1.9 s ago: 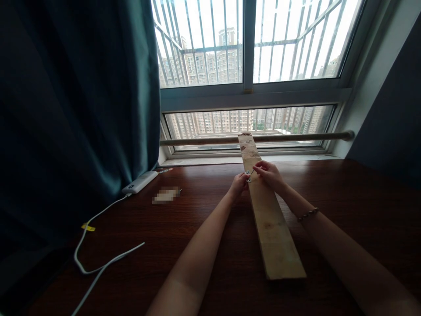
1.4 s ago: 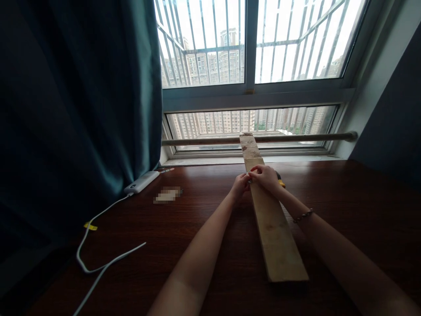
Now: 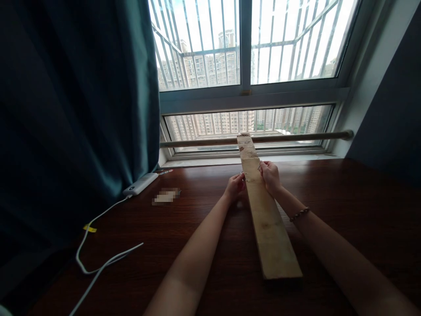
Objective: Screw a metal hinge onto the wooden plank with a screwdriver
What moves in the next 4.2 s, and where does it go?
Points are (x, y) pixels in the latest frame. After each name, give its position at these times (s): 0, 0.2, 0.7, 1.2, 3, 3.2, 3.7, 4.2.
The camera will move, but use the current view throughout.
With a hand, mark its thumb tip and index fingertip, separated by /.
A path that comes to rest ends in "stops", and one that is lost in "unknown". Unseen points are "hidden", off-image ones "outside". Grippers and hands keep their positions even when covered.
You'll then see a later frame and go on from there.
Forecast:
small metal hinge: (242, 176) (239, 173) (217, 173) (162, 189) hidden (159, 198) stops
small dark screws: hidden hidden hidden hidden hidden hidden (224, 197) (230, 206)
left hand: (245, 174)/(246, 178) (242, 175)/(242, 177) (218, 172)/(219, 172) (165, 189)/(164, 191) unknown
right hand: (260, 160)/(261, 165) (259, 161)/(260, 165) (259, 161)/(259, 166) (257, 163)/(258, 167) (255, 164)/(257, 168) (240, 173)/(242, 178) (223, 194)/(227, 196) (227, 190)/(226, 198)

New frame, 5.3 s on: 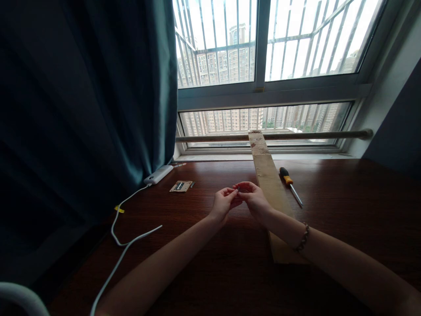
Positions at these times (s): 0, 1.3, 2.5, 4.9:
small dark screws: (237, 190) (219, 181) (194, 184) (195, 184)
left hand: (239, 191)/(237, 192) (219, 183)/(221, 182) (193, 186)/(193, 186) unknown
right hand: (237, 194)/(241, 187) (237, 192)/(242, 185) (228, 203)/(229, 200) (281, 216)/(275, 218)

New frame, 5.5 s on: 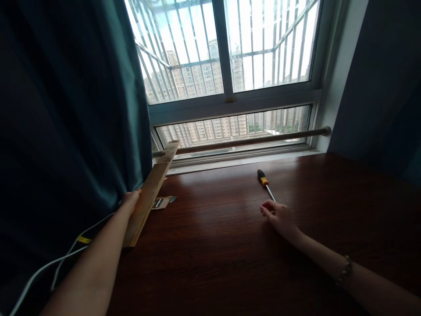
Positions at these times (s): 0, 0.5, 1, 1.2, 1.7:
yellow and black screwdriver: (265, 183) (266, 183) (239, 197) (230, 213) (182, 196)
right hand: (261, 206)/(262, 210) (275, 198)/(279, 203) (266, 202)/(267, 206) (259, 208)/(259, 215) (257, 212)/(256, 218)

